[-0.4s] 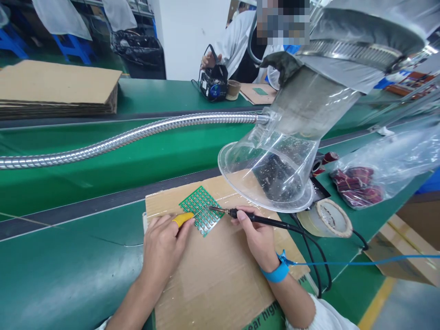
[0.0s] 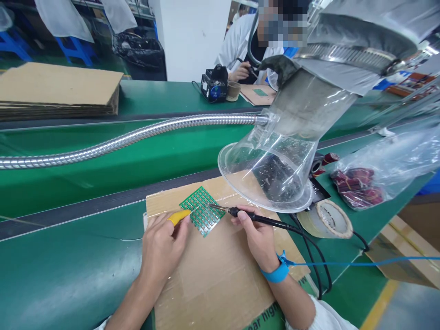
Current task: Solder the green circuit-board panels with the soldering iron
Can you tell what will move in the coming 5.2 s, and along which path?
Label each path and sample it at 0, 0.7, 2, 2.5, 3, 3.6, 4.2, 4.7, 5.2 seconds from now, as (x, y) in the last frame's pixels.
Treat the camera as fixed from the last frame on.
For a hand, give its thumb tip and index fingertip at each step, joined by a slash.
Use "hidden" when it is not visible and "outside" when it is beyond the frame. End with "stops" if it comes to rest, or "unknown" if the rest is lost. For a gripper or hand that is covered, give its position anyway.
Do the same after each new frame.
black soldering iron: (253, 216) (249, 219) (389, 248) (421, 261) (252, 216) (248, 215) (248, 215) (245, 212) (243, 213)
thin solder wire: (137, 239) (135, 236) (187, 214) hidden hidden (124, 245) (127, 244) (125, 248) (127, 244)
left hand: (187, 218)/(188, 216) (189, 219)/(186, 220) (188, 223)/(181, 226) unknown
right hand: (239, 210)/(236, 208) (234, 212)/(231, 209) (390, 243)/(363, 247) (431, 254)/(382, 244) (237, 211)/(237, 209) (234, 205)/(234, 211) (232, 205)/(232, 212) (229, 204)/(230, 206) (226, 205)/(226, 208)

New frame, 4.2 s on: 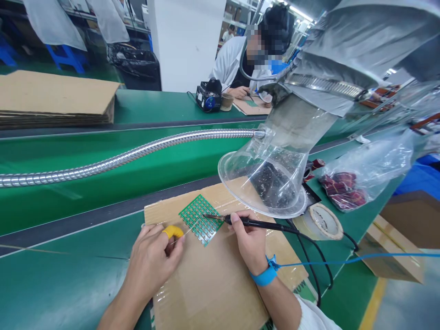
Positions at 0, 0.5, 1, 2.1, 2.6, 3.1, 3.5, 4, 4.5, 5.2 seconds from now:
black soldering iron: (247, 222) (244, 219) (243, 220) (243, 218) (240, 218) (240, 218) (243, 217) (238, 217) (238, 218) (243, 215)
thin solder wire: (126, 258) (125, 263) (126, 259) (127, 254) (127, 251) (129, 251) (129, 253) (129, 247) stops
left hand: (181, 235)/(167, 253) (179, 232)/(170, 246) (181, 232)/(171, 247) (180, 228)/(175, 237) (180, 227)/(178, 231) (182, 224)/(179, 225) (181, 222)/(175, 232) (181, 221)/(169, 240) (181, 219)/(169, 239) (180, 217)/(169, 235)
right hand: (232, 212)/(232, 219) (229, 212)/(230, 213) (226, 212)/(226, 215) (229, 211)/(229, 211) (224, 213)/(224, 211) (223, 214)/(223, 210) (228, 212)/(227, 209) (223, 214)/(221, 209) (222, 215)/(221, 209) (231, 210)/(226, 210)

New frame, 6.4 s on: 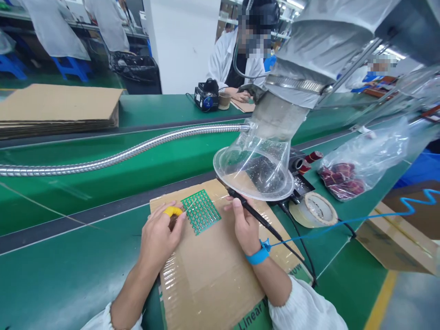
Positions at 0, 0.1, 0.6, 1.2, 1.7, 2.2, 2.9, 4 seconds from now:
black soldering iron: (245, 204) (246, 204) (265, 228) (259, 236) (257, 235) (257, 235) (254, 227) (253, 226)
thin solder wire: (136, 236) (137, 237) (142, 252) (145, 251) (146, 251) (147, 250) (146, 243) (148, 241)
left hand: (183, 215)/(181, 215) (183, 215)/(181, 215) (190, 235)/(186, 244) (193, 239)/(190, 242) (195, 236)/(190, 245) (195, 235)/(191, 242) (194, 230)/(186, 242) (194, 227)/(189, 236)
right hand: (235, 199)/(233, 192) (235, 199)/(234, 194) (253, 221)/(249, 218) (243, 229)/(241, 226) (241, 229)/(239, 226) (241, 229)/(239, 224) (240, 220)/(238, 219) (239, 219)/(237, 217)

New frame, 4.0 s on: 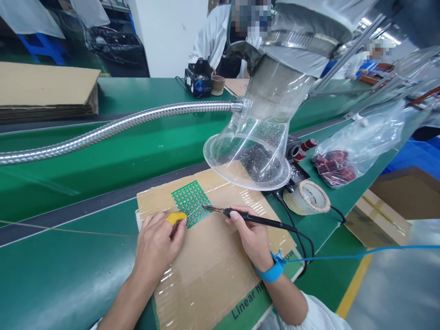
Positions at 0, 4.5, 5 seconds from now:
black soldering iron: (247, 216) (252, 202) (245, 205)
thin solder wire: (133, 237) (179, 202) (127, 214)
left hand: (184, 219)/(179, 228) (174, 210)/(160, 222) (175, 210)/(155, 228)
right hand: (232, 209)/(231, 207) (242, 193)/(235, 195) (231, 198)/(231, 198)

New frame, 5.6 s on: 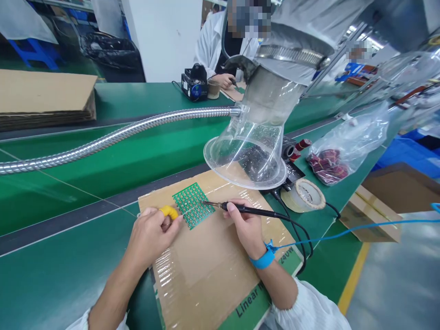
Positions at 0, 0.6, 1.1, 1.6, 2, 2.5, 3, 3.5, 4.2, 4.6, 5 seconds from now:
black soldering iron: (243, 208) (241, 209) (242, 209) (240, 209) (244, 207) (238, 208) (238, 207) (241, 205) (235, 204) stops
left hand: (180, 217)/(163, 231) (180, 218)/(164, 232) (182, 216)/(165, 230) (183, 216)/(166, 231) (180, 211)/(165, 228) (179, 213)/(164, 230) (180, 213)/(167, 229) (176, 208)/(173, 214) (178, 210)/(177, 213) (179, 209)/(178, 208) (179, 206)/(176, 212)
right hand: (228, 202)/(228, 202) (226, 203)/(226, 203) (228, 203)/(226, 202) (225, 204)/(225, 203) (232, 200)/(228, 199) (224, 204)/(224, 201) (224, 204)/(224, 199) (229, 199)/(228, 196) (221, 200)/(221, 198) (221, 200)/(220, 196) (224, 198)/(223, 194)

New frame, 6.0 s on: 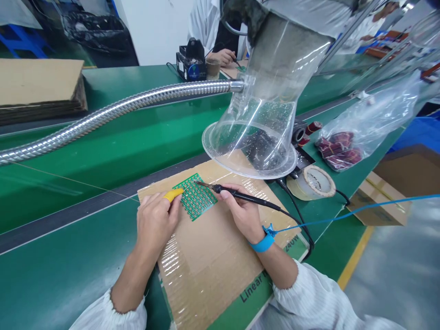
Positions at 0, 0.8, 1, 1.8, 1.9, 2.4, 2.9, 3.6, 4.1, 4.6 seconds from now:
black soldering iron: (235, 192) (234, 191) (233, 191) (232, 192) (232, 192) (261, 194) (264, 210) (260, 210) (260, 209) (257, 205)
thin solder wire: (137, 201) (135, 198) (135, 198) (137, 197) (137, 197) (139, 206) (140, 209) stops
left hand: (181, 196)/(175, 207) (180, 191)/(170, 208) (180, 192)/(170, 208) (183, 189)/(174, 205) (183, 190)/(174, 205) (183, 206)/(173, 221) (195, 217)/(176, 231) (195, 215)/(177, 229) (195, 212)/(181, 225) (196, 210)/(181, 224)
right hand: (223, 191)/(222, 186) (222, 188)/(220, 183) (221, 189)/(219, 183) (217, 190)/(216, 184) (217, 190)/(216, 184) (256, 185)/(246, 187) (248, 203)/(246, 202) (244, 203)/(242, 202) (245, 201)/(243, 200) (241, 199)/(239, 199)

